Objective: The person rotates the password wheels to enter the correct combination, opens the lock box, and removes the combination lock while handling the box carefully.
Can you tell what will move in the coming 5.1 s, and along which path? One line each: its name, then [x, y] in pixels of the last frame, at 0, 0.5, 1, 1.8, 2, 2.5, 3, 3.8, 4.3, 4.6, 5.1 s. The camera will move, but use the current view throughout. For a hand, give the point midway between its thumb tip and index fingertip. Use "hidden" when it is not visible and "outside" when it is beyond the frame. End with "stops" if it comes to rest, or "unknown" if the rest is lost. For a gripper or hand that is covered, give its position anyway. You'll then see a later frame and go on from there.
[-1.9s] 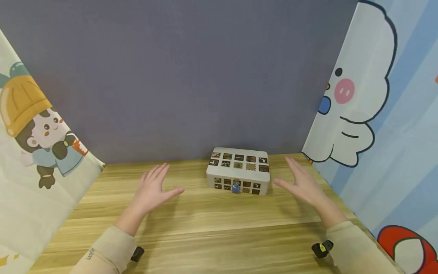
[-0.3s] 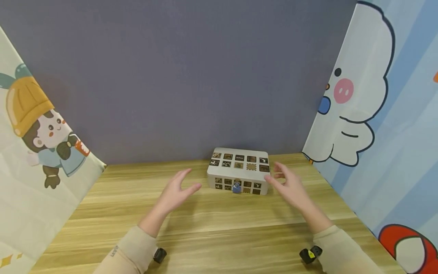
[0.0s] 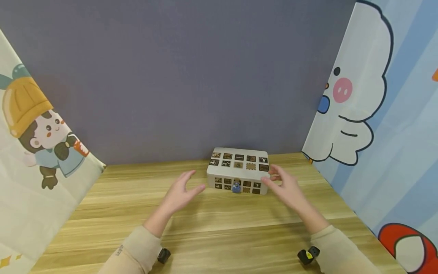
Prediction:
left hand: [201, 178] [208, 180] [213, 183] [219, 187] [220, 188] [224, 190] [228, 192] [231, 192] stops
right hand: [269, 173] [263, 175] [257, 182] [251, 193] [250, 193] [246, 195] [246, 196] [243, 198] stops

